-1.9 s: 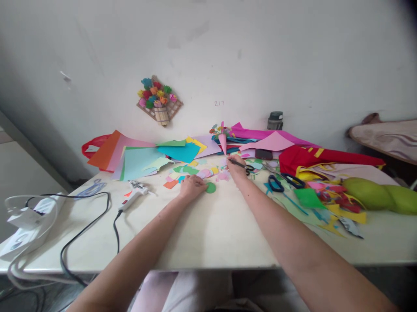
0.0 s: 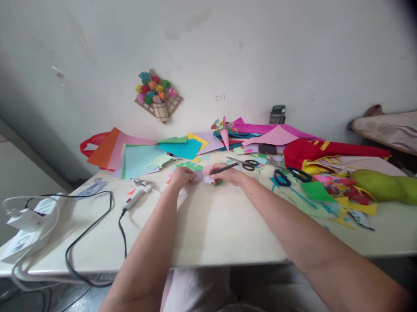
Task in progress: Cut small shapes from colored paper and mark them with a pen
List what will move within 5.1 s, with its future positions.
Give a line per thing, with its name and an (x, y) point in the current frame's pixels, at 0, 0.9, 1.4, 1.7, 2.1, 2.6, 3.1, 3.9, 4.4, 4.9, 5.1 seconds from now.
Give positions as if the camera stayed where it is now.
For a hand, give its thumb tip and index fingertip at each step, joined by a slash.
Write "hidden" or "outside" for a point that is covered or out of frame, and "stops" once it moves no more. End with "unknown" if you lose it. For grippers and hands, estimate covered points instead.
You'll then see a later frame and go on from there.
left hand: (199, 175)/(194, 175) (205, 172)/(206, 175) (208, 175)/(202, 175) (207, 174)/(203, 172) (208, 174)/(203, 173) (209, 174)/(203, 174) (209, 176)/(203, 174) (210, 176)/(204, 179) (210, 176)/(202, 179) (207, 175)/(202, 180) (202, 173)/(198, 179)
right hand: (211, 178)/(209, 175) (209, 173)/(208, 171) (214, 164)/(213, 165) (210, 169)/(210, 165) (211, 170)/(211, 165) (211, 172)/(211, 167) (210, 170)/(211, 167) (210, 173)/(211, 168) (210, 173)/(211, 168) stops

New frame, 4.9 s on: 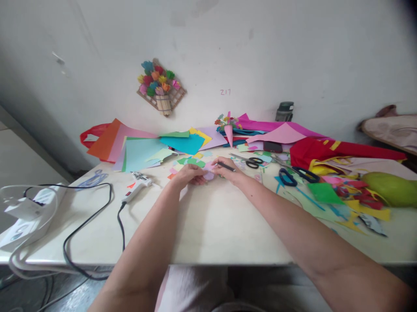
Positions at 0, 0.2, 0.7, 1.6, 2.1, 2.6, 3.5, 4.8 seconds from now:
black pen: (225, 166) (224, 167) (224, 167) (232, 161) (235, 156) (221, 171) (233, 167) (217, 165)
lavender paper circle: (208, 173) (207, 175) (208, 175) (213, 167) (213, 164) (207, 166) (209, 168) (208, 169)
pink paper circle: hidden hidden hidden hidden (230, 167) (230, 167) (230, 167) (214, 161)
left hand: (209, 171)/(204, 176) (205, 169)/(200, 175) (204, 170)/(200, 176) (215, 164)/(208, 169) (214, 161)/(207, 167) (207, 161)/(201, 163) (210, 164)/(205, 168) (210, 163)/(208, 165)
right hand: (211, 171)/(212, 166) (210, 172)/(211, 167) (210, 172)/(212, 167) (215, 162)/(217, 156) (223, 154)/(224, 152) (217, 169)/(214, 165) (232, 168)/(227, 163) (220, 163)/(219, 156)

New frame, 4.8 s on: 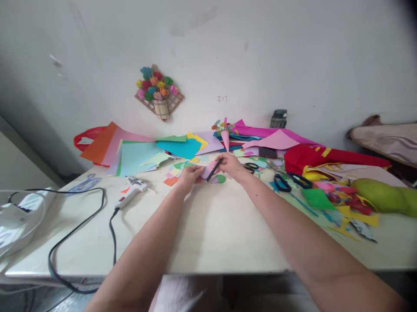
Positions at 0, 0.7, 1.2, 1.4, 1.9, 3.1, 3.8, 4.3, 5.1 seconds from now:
black pen: (214, 170) (214, 163) (226, 166) (224, 167) (225, 166) (229, 165) (225, 167) (221, 174) (217, 186)
pink paper circle: (211, 166) (208, 171) (208, 170) (208, 170) (207, 170) (205, 170) (206, 174) (204, 177) (202, 183)
left hand: (207, 168)/(204, 170) (208, 169)/(203, 172) (206, 168)/(205, 172) (207, 168)/(205, 170) (206, 167)/(206, 172) (208, 170)/(204, 173) (208, 174)/(202, 178) (206, 175)/(200, 179) (197, 182)/(196, 183)
right hand: (216, 168)/(216, 161) (212, 162)/(218, 160) (209, 165)/(212, 171) (209, 168)/(212, 172) (210, 167)/(214, 171) (215, 164)/(216, 169) (211, 170)/(212, 166) (207, 176)/(210, 171) (207, 180)/(206, 178)

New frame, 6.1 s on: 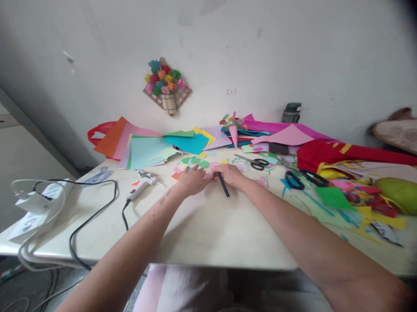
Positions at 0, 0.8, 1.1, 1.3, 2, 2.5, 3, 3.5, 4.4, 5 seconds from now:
black pen: (224, 185) (232, 164) (226, 170) (226, 168) (219, 156) stops
left hand: (211, 177)/(209, 177) (218, 189)/(213, 179) (219, 188)/(214, 179) (219, 190)/(214, 178) stops
right hand: (215, 177)/(213, 177) (216, 160)/(212, 166) (211, 170)/(210, 172) (212, 169)/(210, 173) (206, 166)/(208, 168) (210, 166)/(210, 166) (208, 168)/(208, 169) stops

